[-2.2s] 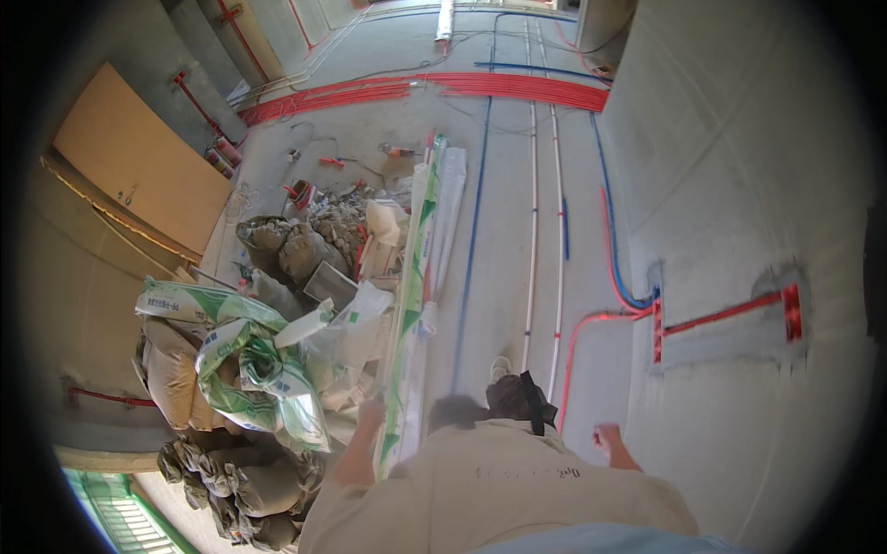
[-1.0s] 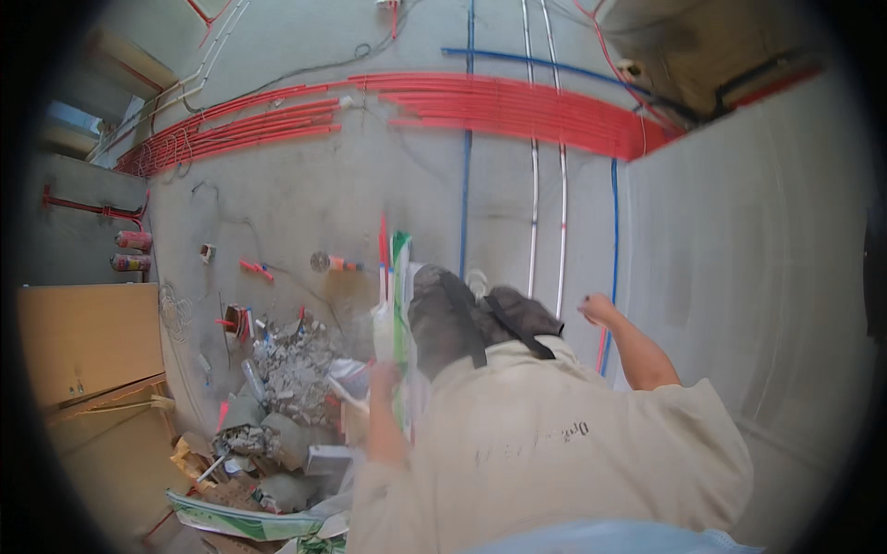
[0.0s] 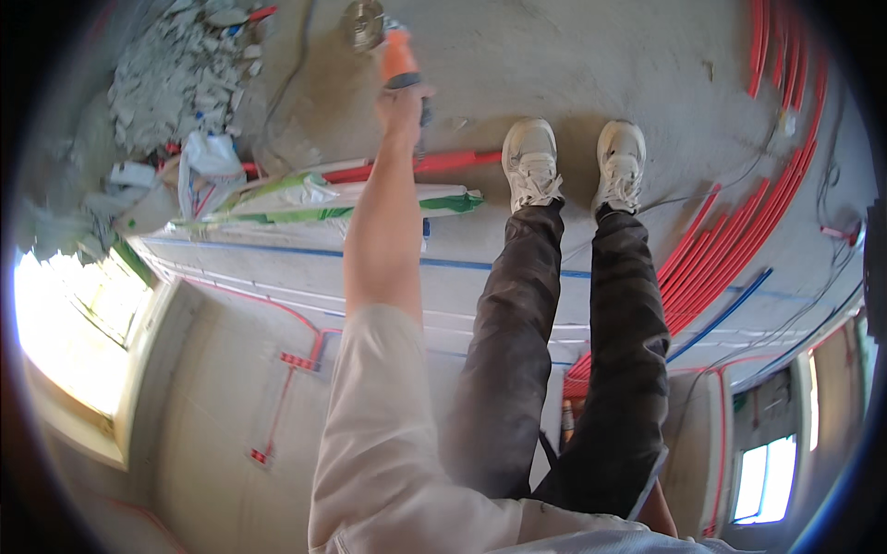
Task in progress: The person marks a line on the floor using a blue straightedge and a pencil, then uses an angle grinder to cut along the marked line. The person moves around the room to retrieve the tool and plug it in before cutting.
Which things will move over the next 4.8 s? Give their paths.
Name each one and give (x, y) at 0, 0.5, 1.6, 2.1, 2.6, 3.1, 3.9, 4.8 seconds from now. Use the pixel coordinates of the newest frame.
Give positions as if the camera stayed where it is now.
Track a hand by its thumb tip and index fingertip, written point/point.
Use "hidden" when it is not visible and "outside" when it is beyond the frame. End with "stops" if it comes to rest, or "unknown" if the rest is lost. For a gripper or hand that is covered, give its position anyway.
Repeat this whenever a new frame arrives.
orange and grey angle grinder: (396, 58) hidden (371, 551) (210, 339) (160, 318) (145, 311) (106, 282) (92, 244)
left hand: (431, 89)/(419, 93) outside/(743, 521) (275, 535)/(282, 533) (264, 508)/(267, 504) (202, 468)/(207, 469) (144, 421)/(142, 420) (116, 372)/(117, 371) (76, 309)/(76, 306)
right hand: (639, 441)/(635, 441) (776, 527)/(761, 478) outside (191, 345)/(197, 331) (146, 311)/(152, 313) (139, 304)/(143, 307) (102, 281)/(105, 282) (92, 242)/(92, 242)

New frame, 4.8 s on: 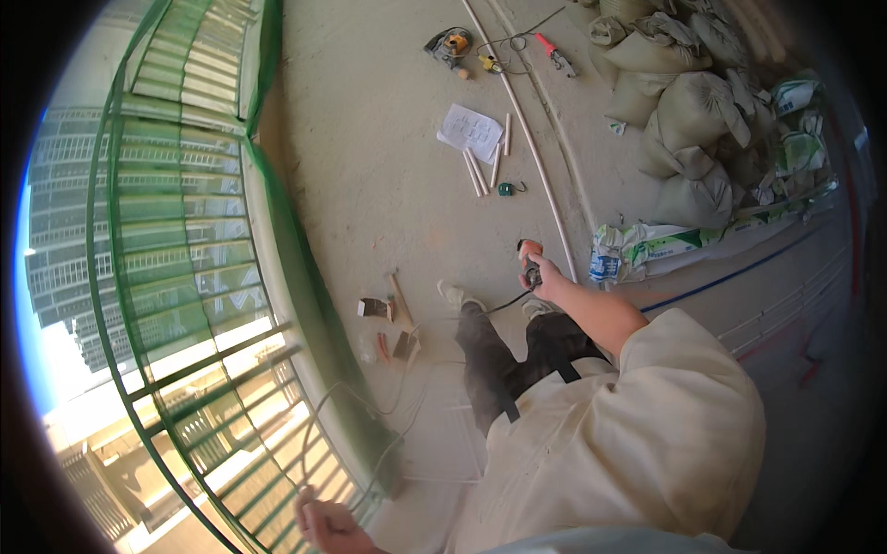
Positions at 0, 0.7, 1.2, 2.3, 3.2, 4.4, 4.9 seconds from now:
orange and grey angle grinder: (529, 262) (375, 185) (386, 171) (386, 171) (385, 181) (385, 172) (385, 172)
yellow multi-outlet extension socket: (488, 62) (488, 62) (488, 62) (488, 62) (488, 62) (482, 65) (476, 40)
left hand: (316, 505)/(307, 488) (369, 332)/(378, 339) (312, 182)/(321, 173) (349, 338)/(349, 347) (404, 186)/(397, 195) (458, 114)/(460, 119) (435, 58)/(438, 60)
right hand: (532, 254)/(529, 258) (392, 190)/(391, 198) (396, 217)/(391, 242) (586, 73)/(593, 70) (510, 116)/(518, 114) (481, 70)/(491, 67) (476, 45)/(471, 49)

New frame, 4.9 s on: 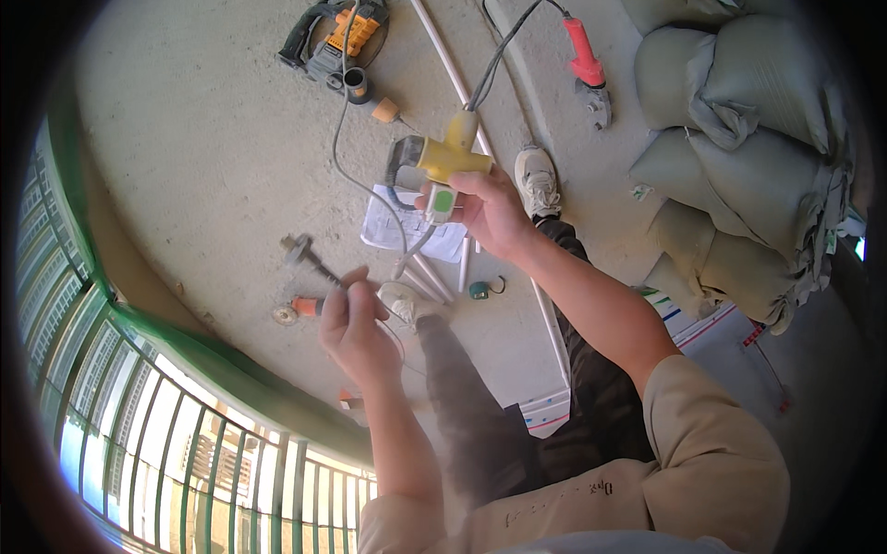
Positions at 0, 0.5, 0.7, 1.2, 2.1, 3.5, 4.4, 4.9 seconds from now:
orange and grey angle grinder: (305, 307) (305, 307) (305, 307) (305, 307) (305, 307) (305, 307) (349, 398) (535, 446)
yellow multi-outlet extension socket: (455, 154) (493, 164) (494, 156) (468, 149) (440, 112) (436, 62) (416, 99) (406, 119)
left hand: (359, 285)/(365, 274) (468, 239)/(451, 223) (468, 225)/(452, 211) (422, 244)/(404, 225) (459, 172)/(487, 181) (380, 278)/(373, 284) (374, 432)/(360, 414) (509, 479)/(507, 468)
right hand: (455, 175)/(432, 161) (496, 139)/(481, 143) (497, 131)/(485, 135) (466, 125)/(460, 130) (441, 94)/(448, 103) (443, 49)/(443, 57) (395, 428)/(391, 401) (546, 456)/(530, 446)

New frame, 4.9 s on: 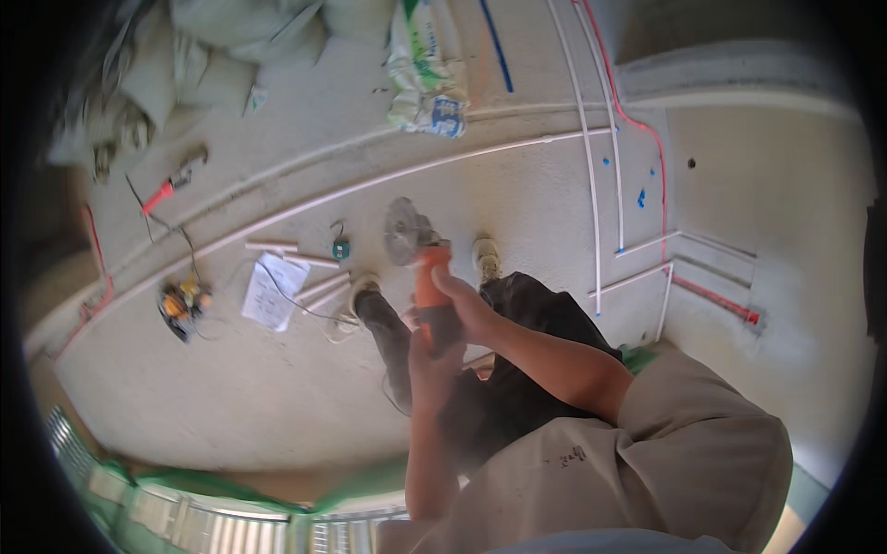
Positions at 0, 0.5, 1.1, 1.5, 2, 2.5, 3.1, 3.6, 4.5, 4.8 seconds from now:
orange and grey angle grinder: (431, 274) (539, 173) (497, 131) (485, 139) (476, 140) (474, 138) (478, 127) (481, 118) (489, 98) (491, 91)
left hand: (459, 341)/(443, 333) (538, 231)/(538, 226) (506, 173)/(497, 166) (497, 174)/(487, 170) (490, 165)/(479, 165) (489, 163)/(480, 162) (489, 156)/(480, 158) (493, 146)/(486, 147) (503, 124)/(497, 124) (506, 116)/(499, 117)
right hand: (437, 267)/(417, 285) (538, 162)/(521, 182) (495, 123)/(489, 137) (483, 122)/(477, 139) (473, 126)/(469, 143) (472, 125)/(476, 140) (478, 109)/(482, 124) (478, 103)/(484, 118) (484, 84)/(491, 98) (485, 77)/(493, 92)

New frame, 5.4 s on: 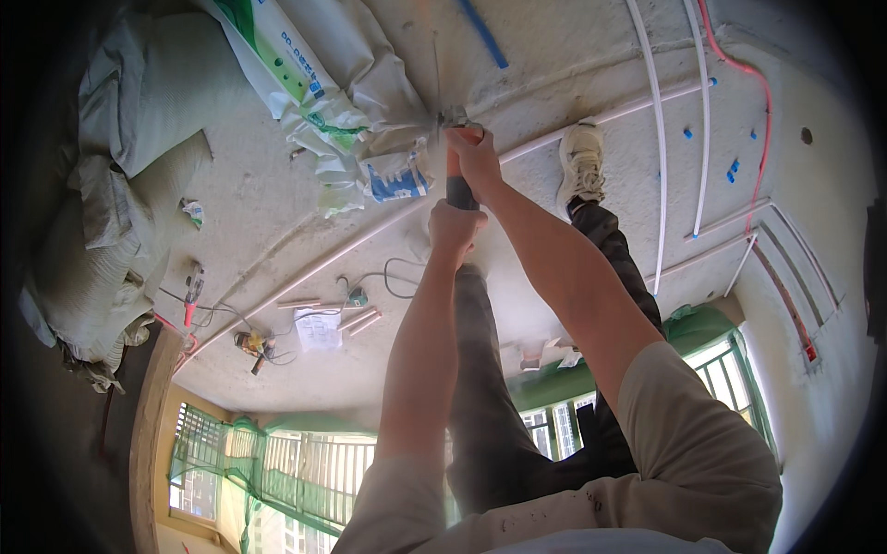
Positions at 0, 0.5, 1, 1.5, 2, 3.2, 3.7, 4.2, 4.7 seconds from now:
orange and grey angle grinder: (459, 155) (455, 159) (455, 162) (455, 158) (453, 153) (452, 136) (453, 122) (450, 100) (456, 142)
left hand: (481, 220)/(469, 213) (476, 219)/(449, 209) (475, 223)/(451, 212) (476, 221)/(452, 209) (472, 211)/(449, 200) (471, 195)/(447, 184) (479, 187)/(452, 177) (473, 168)/(451, 159) (480, 205)/(452, 193)
right hand: (446, 132)/(469, 131) (444, 136)/(468, 137) (443, 139)/(467, 140) (442, 136)/(466, 135) (443, 125)/(467, 128) (437, 109)/(465, 109) (438, 100)/(467, 101) (435, 82)/(469, 80) (443, 114)/(463, 118)

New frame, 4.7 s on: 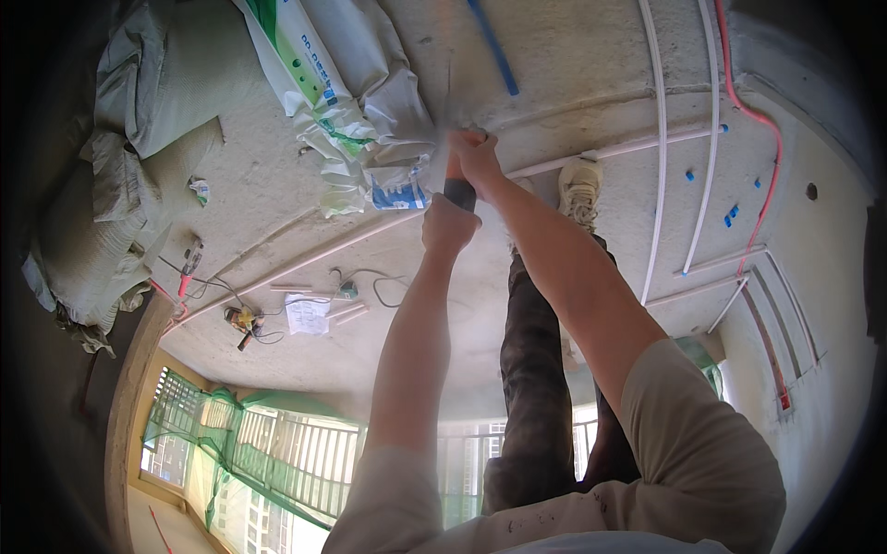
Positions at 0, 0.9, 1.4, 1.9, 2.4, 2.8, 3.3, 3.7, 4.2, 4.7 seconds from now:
orange and grey angle grinder: (459, 161) (455, 177) (456, 180) (454, 180) (459, 113) (460, 111) (462, 121) (463, 200) (472, 189) (470, 189)
left hand: (474, 224)/(449, 209) (469, 235)/(444, 219) (469, 240)/(445, 224) (467, 241)/(443, 224) (476, 182)/(453, 168) (472, 176)/(454, 166) (481, 186)/(459, 174) (475, 260)/(453, 247) (483, 249)/(460, 235) (482, 250)/(459, 234)
right hand: (450, 133)/(469, 137) (449, 150)/(467, 152) (449, 155)/(468, 158) (446, 155)/(466, 156) (447, 91)/(479, 95) (446, 86)/(480, 86) (449, 98)/(477, 98) (457, 179)/(473, 175) (467, 166)/(482, 166) (464, 167)/(481, 167)

